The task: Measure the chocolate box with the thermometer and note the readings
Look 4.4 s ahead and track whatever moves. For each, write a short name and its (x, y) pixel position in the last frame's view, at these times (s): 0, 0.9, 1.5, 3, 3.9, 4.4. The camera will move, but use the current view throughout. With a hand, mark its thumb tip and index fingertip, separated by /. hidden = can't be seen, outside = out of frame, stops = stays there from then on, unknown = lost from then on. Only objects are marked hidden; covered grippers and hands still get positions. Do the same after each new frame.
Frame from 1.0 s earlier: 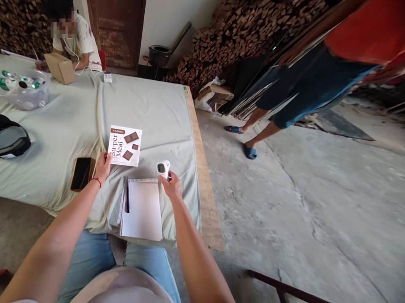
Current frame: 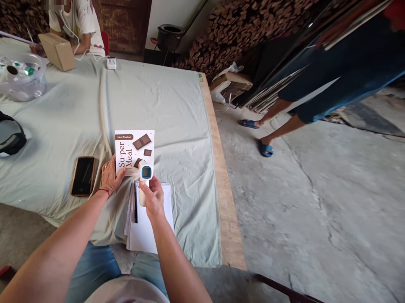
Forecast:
white and blue infrared thermometer: (145, 178) (144, 178) (165, 182) (181, 193) stops
black pen: (135, 204) (135, 204) (135, 204) (161, 204) (161, 198) (157, 199)
right hand: (141, 182)/(146, 176) (140, 181)/(146, 177) (161, 187)/(167, 179) (143, 192)/(142, 190) (146, 192)/(146, 191) (141, 192)/(141, 192)

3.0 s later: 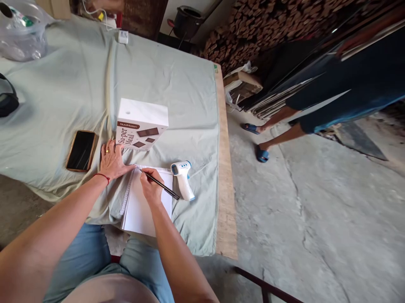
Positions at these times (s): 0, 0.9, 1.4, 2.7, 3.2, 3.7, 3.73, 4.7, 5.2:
white and blue infrared thermometer: (183, 178) (183, 178) (183, 178) (183, 178) (183, 178) (183, 178) (183, 178) (183, 178) (180, 169)
black pen: (161, 185) (161, 179) (156, 180) (157, 180) (156, 179) (156, 180) (156, 180) (147, 182) (140, 181)
left hand: (135, 165)/(123, 147) (134, 165)/(125, 148) (135, 167)/(125, 148) (135, 168)/(125, 148) (135, 168)/(125, 148) (135, 168)/(124, 148) (135, 168)/(124, 148) (120, 146)/(112, 130) (125, 146)/(120, 131)
right hand: (142, 172)/(141, 170) (146, 172)/(146, 172) (140, 172)/(140, 173) (141, 172)/(141, 174) (142, 172)/(142, 174) (142, 172)/(142, 174) (142, 172)/(142, 174) (158, 178)/(155, 169) (174, 175)/(182, 170)

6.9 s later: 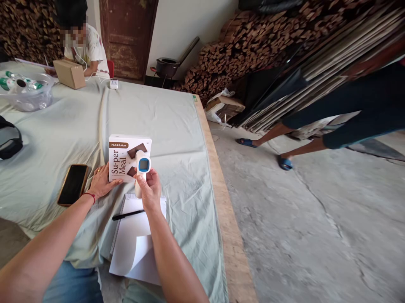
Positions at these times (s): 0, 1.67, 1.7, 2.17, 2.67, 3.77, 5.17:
white and blue infrared thermometer: (142, 169) (185, 199) stops
black pen: (129, 214) (163, 222) (174, 222) (180, 220) (205, 231) (202, 250) (158, 203)
white spiral notebook: (138, 237) (138, 237) (138, 237) (140, 238) (170, 206) (156, 222) (153, 224)
left hand: (122, 179)/(116, 166) (113, 180)/(101, 165) (113, 183)/(104, 168) (132, 200)/(134, 197) (153, 194)/(151, 192) (135, 198)/(136, 187) (135, 199)/(139, 191)
right hand: (138, 175)/(144, 169) (157, 216)/(157, 216) (163, 216)/(165, 217) (173, 204)/(177, 204) (199, 207)/(197, 205) (187, 222)/(184, 217) (141, 197)/(141, 198)

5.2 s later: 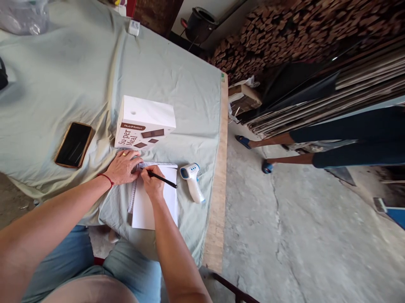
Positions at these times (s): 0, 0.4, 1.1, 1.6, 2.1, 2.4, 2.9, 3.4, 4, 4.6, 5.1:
white chocolate box: (144, 123) (144, 123) (144, 123) (144, 123) (144, 123) (144, 123) (144, 123) (151, 124) (157, 124) (160, 119) (160, 119)
white and blue infrared thermometer: (192, 179) (192, 179) (192, 179) (192, 179) (192, 179) (192, 179) (192, 179) (188, 171) (190, 144) (192, 146) (201, 147)
black pen: (161, 178) (161, 178) (162, 179) (162, 178) (161, 178) (162, 179) (161, 182) (148, 177) stops
right hand: (144, 170)/(144, 171) (146, 170)/(145, 171) (146, 170)/(146, 172) (147, 169)/(147, 172) (147, 170)/(146, 172) (147, 170)/(147, 172) (158, 170)/(155, 163) (183, 181)/(189, 174) (174, 154)/(170, 143) (180, 153)/(174, 142) (190, 154)/(185, 143)

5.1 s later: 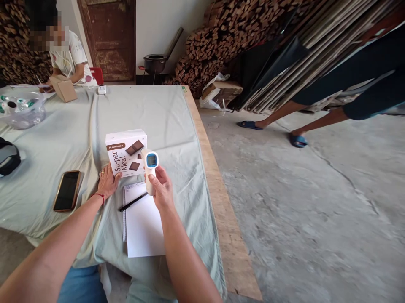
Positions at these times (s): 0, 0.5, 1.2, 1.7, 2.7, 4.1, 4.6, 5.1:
white chocolate box: (126, 153) (134, 154) stops
white and blue infrared thermometer: (151, 167) (175, 180) (165, 189) stops
black pen: (133, 202) (133, 202) (157, 197) (140, 179) (147, 203) stops
left hand: (120, 172)/(115, 166) (125, 174)/(119, 163) (135, 190)/(121, 164) stops
right hand: (149, 174)/(150, 165) (175, 189)/(177, 180) (137, 193)/(137, 193) (127, 183)/(127, 184) (133, 198)/(134, 199) stops

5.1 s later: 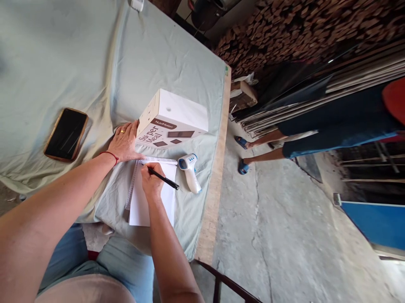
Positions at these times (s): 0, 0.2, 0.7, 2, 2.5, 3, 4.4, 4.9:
white and blue infrared thermometer: (189, 170) (189, 170) (189, 170) (190, 154) (172, 152) (170, 151) (186, 167) (186, 167)
black pen: (162, 177) (163, 178) (162, 177) (152, 183) (152, 183) (152, 183) (145, 182) (176, 177)
left hand: (143, 157)/(138, 122) (143, 158)/(138, 122) (143, 158)/(136, 122) (139, 129)/(134, 119) (140, 129)/(134, 119) (140, 129)/(134, 119) (144, 145)/(140, 121) (144, 158)/(138, 121)
right hand: (146, 167)/(145, 168) (146, 167)/(145, 169) (147, 167)/(146, 169) (185, 164)/(178, 157) (171, 160)/(165, 150) (168, 159)/(168, 147) (160, 180)/(155, 176) (157, 167)/(155, 167)

